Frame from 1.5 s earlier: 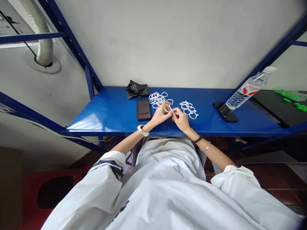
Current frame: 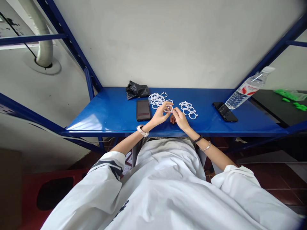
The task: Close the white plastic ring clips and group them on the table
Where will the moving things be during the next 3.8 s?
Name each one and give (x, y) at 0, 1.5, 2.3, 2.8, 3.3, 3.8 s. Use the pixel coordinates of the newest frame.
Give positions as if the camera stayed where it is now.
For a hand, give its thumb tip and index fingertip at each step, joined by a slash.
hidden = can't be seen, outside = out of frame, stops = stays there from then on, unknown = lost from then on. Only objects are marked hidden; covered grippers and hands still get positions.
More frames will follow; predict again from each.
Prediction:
left hand: (174, 112)/(173, 106) (174, 111)/(173, 105) (174, 113)/(176, 110) (243, 178)/(236, 171) unknown

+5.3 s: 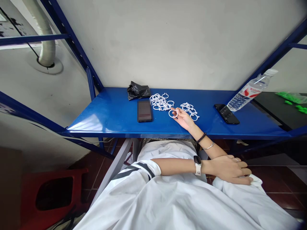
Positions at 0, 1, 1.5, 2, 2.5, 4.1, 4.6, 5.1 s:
white plastic ring clip: (173, 114) (172, 116) (184, 110) (189, 107) hidden hidden hidden hidden
white plastic ring clip: (170, 103) (170, 103) (170, 103) (170, 103) (170, 103) (178, 111) (180, 112) (170, 110)
left hand: (255, 185)/(246, 174) (254, 184)/(245, 173) (255, 184)/(246, 176) (256, 185)/(250, 178) (250, 166)/(242, 161) (248, 181)/(239, 171) (180, 112)/(179, 115) (171, 108)/(169, 113)
right hand: (174, 110)/(176, 110) (173, 111)/(174, 111) (181, 107)/(177, 108) (188, 105)/(186, 106) (177, 103)/(170, 101) (175, 104)/(178, 109) (177, 105)/(177, 109) (171, 110)/(172, 112)

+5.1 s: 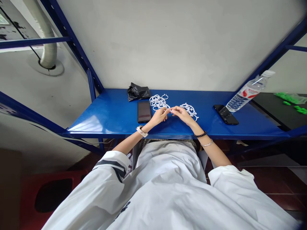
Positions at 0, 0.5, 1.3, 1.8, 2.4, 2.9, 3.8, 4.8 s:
white plastic ring clip: (169, 111) (169, 112) (169, 113) (169, 114) (169, 113) (170, 115) stops
left hand: (170, 109)/(168, 114) (169, 111)/(168, 114) (169, 112)/(167, 116) (197, 133)/(195, 133) (255, 185)/(243, 184) (249, 181)/(238, 177) (248, 180)/(242, 173) (247, 177)/(235, 168)
right hand: (170, 111)/(172, 113) (168, 116)/(167, 111) (168, 115)/(165, 114) (168, 116)/(168, 117) (168, 113)/(167, 113) (167, 114)/(168, 113) (166, 114)/(169, 114) (167, 116)/(169, 116)

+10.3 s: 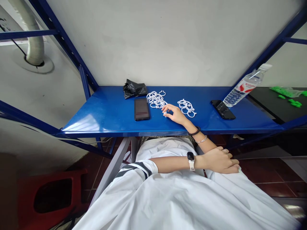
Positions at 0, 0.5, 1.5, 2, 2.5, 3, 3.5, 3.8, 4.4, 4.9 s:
left hand: (241, 170)/(234, 163) (241, 168)/(232, 162) (241, 169)/(234, 161) (241, 168)/(234, 161) (241, 168)/(231, 162) (241, 168)/(228, 163) (241, 167)/(228, 162) (241, 167)/(229, 161) (240, 166)/(229, 161) (240, 167)/(227, 163)

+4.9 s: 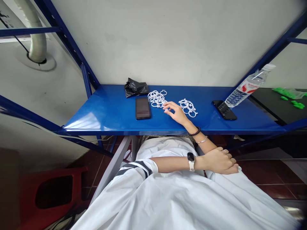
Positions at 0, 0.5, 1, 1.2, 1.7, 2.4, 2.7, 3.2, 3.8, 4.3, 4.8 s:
left hand: (241, 168)/(228, 163) (241, 168)/(230, 162) (240, 168)/(231, 162) (241, 168)/(231, 162) (240, 168)/(229, 163) (219, 172)/(226, 167) (197, 180)/(196, 183) (186, 172)/(187, 169) (192, 173)/(191, 176) (188, 169)/(189, 175) (194, 170)/(192, 172)

